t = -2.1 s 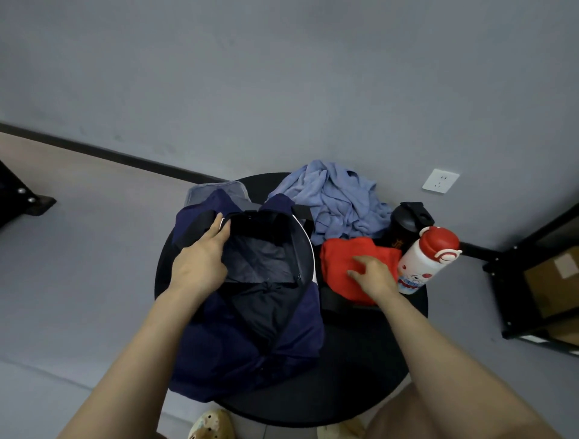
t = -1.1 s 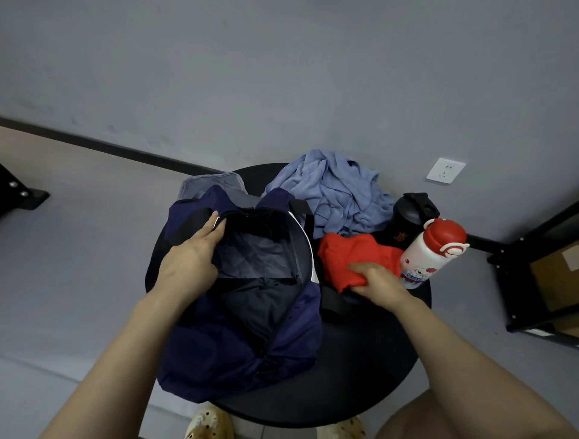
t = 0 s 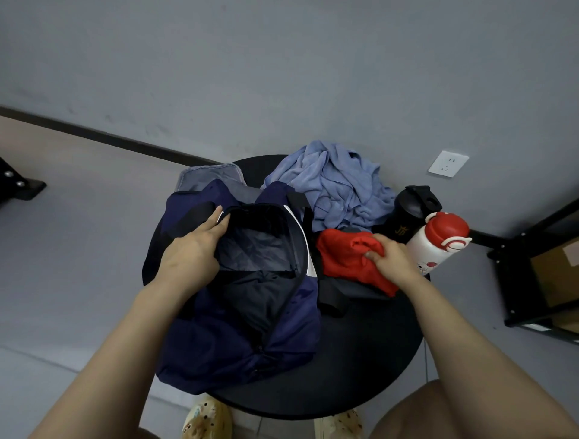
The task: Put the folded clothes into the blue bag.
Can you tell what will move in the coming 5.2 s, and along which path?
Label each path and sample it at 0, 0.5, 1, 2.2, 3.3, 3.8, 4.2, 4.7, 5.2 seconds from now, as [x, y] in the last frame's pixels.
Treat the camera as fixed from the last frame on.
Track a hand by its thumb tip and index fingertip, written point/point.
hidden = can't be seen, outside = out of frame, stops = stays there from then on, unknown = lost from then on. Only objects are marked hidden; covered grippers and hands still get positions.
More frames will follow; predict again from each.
red folded garment: [353, 257] [365, 210] [353, 253] [272, 171] [264, 283] [265, 280] [269, 283] [276, 289] [276, 291]
navy blue duffel bag: [238, 287] [239, 287] [239, 287] [232, 292] [228, 288] [225, 286] [229, 286] stops
left hand: [195, 256]/[228, 206] [199, 255]/[230, 204] [202, 257]/[233, 208] [184, 261]/[211, 203] [193, 268]/[218, 211] [280, 325]/[289, 287] [267, 328]/[286, 298] [287, 328]/[299, 313] [272, 336]/[284, 336]
right hand: [365, 251]/[363, 237] [392, 229]/[376, 205] [354, 287]/[338, 261] [283, 161]/[272, 124] [250, 341]/[233, 312] [301, 305]/[304, 307] [314, 316]/[307, 315] [321, 310]/[313, 310] [318, 309]/[313, 307]

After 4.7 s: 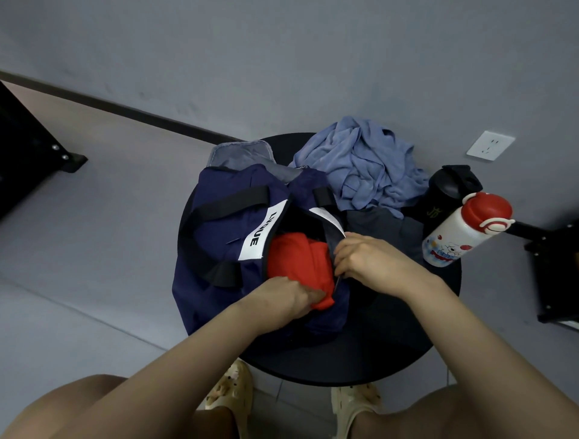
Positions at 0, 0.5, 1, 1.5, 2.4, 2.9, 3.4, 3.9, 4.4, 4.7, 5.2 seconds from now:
red folded garment: [300, 264] [301, 267] [278, 267] [276, 266] [269, 274] [270, 282] [287, 273] stops
navy blue duffel bag: [261, 254] [262, 256] [260, 257] [258, 256] [252, 262] [253, 266] [256, 271] [259, 270] [270, 258] [266, 257] [262, 261]
left hand: [313, 298]/[325, 286] [298, 305]/[309, 307] [222, 267]/[245, 204] [204, 290]/[224, 220] [205, 297]/[227, 224] [227, 279]/[244, 220] [254, 251]/[265, 211] [263, 250]/[281, 208] [266, 232]/[288, 183] [256, 242]/[280, 191] [242, 249]/[262, 196]
right hand: [347, 284]/[340, 283] [345, 282]/[339, 280] [285, 282]/[274, 267] [268, 316]/[244, 270] [263, 330]/[237, 320] [267, 303]/[261, 274] [300, 255]/[298, 221] [361, 255]/[362, 226] [362, 276]/[356, 241] [391, 271]/[359, 241] [369, 255]/[365, 229]

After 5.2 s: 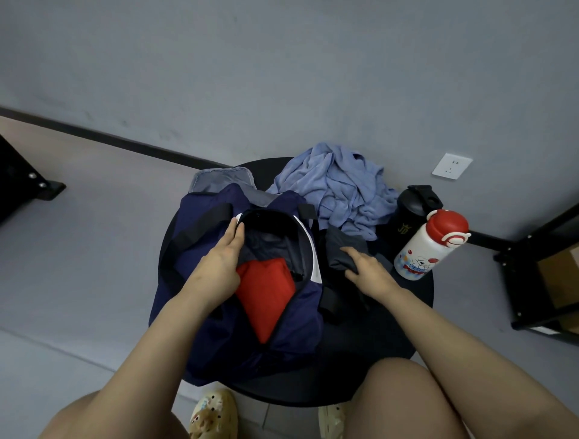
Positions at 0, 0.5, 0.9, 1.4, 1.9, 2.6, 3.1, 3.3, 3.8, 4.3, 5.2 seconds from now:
dark gray folded garment: [351, 253] [334, 235] [250, 218] [258, 271] [264, 273] [261, 267] [271, 276] [275, 284] [269, 283] [284, 284] [266, 298]
left hand: [221, 271]/[240, 219] [210, 273]/[227, 218] [206, 276]/[224, 217] [202, 279]/[223, 224] [278, 314]/[286, 279] [253, 292]/[278, 262] [268, 320]/[283, 306] [286, 324]/[290, 305] [281, 311]/[297, 299] [296, 329]/[308, 307] [221, 298]/[237, 252]
right hand: [346, 271]/[341, 246] [345, 229]/[342, 204] [278, 239]/[254, 212] [244, 321]/[229, 281] [302, 287]/[293, 266] [311, 300]/[310, 290] [314, 293]/[311, 290] [313, 293]/[311, 289] [314, 292]/[311, 287] [321, 295]/[313, 286] [287, 297]/[286, 288]

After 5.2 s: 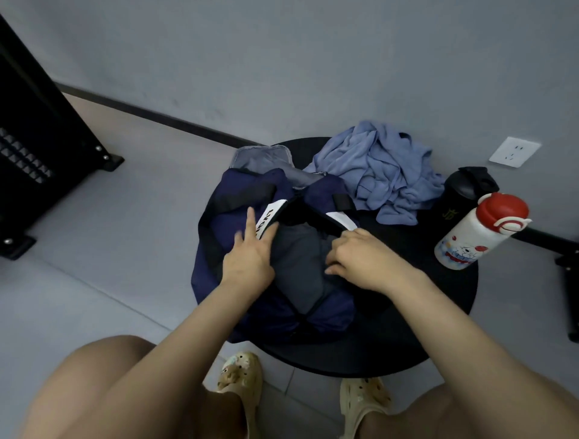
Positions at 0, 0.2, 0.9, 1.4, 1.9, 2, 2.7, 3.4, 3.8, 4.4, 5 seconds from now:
dark gray folded garment: [299, 265] [293, 258] [289, 263] [294, 269] [297, 269] [296, 268] [298, 266] [299, 278] stops
navy blue duffel bag: [275, 255] [275, 254] [270, 255] [278, 250] [277, 251] [276, 251] [274, 252] [279, 257] [281, 254] [263, 233] [251, 208]
left hand: [256, 261]/[273, 220] [238, 269]/[255, 213] [240, 297]/[207, 253] [256, 295]/[242, 247] [258, 300]/[245, 240] [253, 306]/[242, 244] [264, 298]/[248, 235] [290, 335]/[285, 265] [291, 304]/[280, 258] [268, 284]/[260, 234] [259, 248]/[248, 210]
right hand: [319, 266]/[319, 259] [282, 281]/[274, 259] [267, 301]/[253, 267] [259, 324]/[253, 281] [270, 298]/[260, 264] [267, 300]/[260, 264] [264, 298]/[262, 262] [315, 295]/[332, 244] [310, 338]/[311, 255] [271, 297]/[281, 233] [262, 259]/[272, 204]

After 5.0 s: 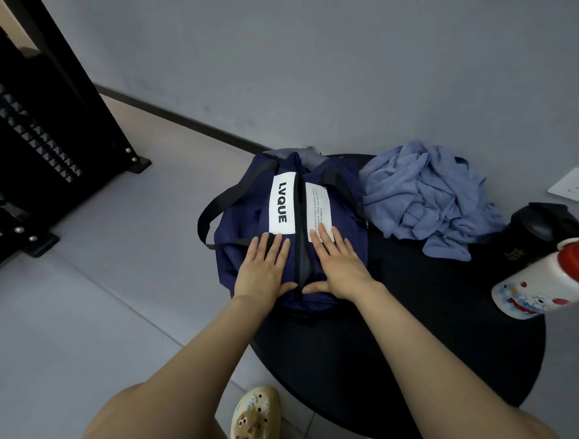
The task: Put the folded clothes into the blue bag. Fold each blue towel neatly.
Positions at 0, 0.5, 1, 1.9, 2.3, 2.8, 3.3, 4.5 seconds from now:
navy blue duffel bag: [292, 233] [294, 223] [291, 217] [282, 218] stops
blue towel: hidden hidden hidden [411, 193] [412, 190] [424, 189] [429, 162] outside
left hand: [297, 277]/[287, 234] [297, 248]/[288, 217] [294, 237]/[287, 212] [388, 234]/[384, 224] [387, 216]/[388, 214] [417, 179]/[410, 181] [474, 90]/[464, 96] unknown
right hand: [300, 290]/[314, 227] [297, 274]/[313, 216] [295, 266]/[311, 212] [407, 226]/[397, 211] [399, 226]/[396, 211] [421, 182]/[417, 181] [483, 96]/[472, 93] unknown

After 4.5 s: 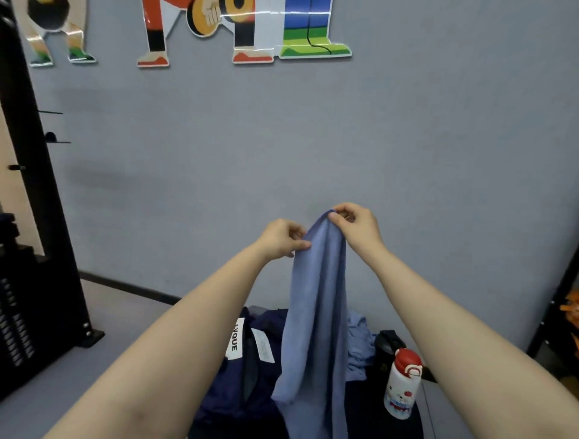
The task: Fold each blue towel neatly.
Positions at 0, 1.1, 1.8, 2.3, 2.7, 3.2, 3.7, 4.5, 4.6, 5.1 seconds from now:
blue towel: [314, 330] [323, 337] [346, 383] [354, 394] [339, 394] [329, 416] outside outside outside outside
left hand: [308, 244]/[307, 240] [246, 241]/[249, 236] [260, 240]/[264, 238] [267, 255]/[272, 254] [273, 271]/[276, 268] [274, 328]/[280, 325] [273, 430]/[279, 432] [278, 432]/[279, 436] [275, 433]/outside [271, 427]/[270, 437]
right hand: [330, 214]/[329, 212] [399, 211]/[396, 211] [442, 240]/[443, 242] [452, 261]/[452, 261] [415, 280]/[413, 280] [389, 333]/[386, 331] outside outside outside [371, 431]/[371, 433]

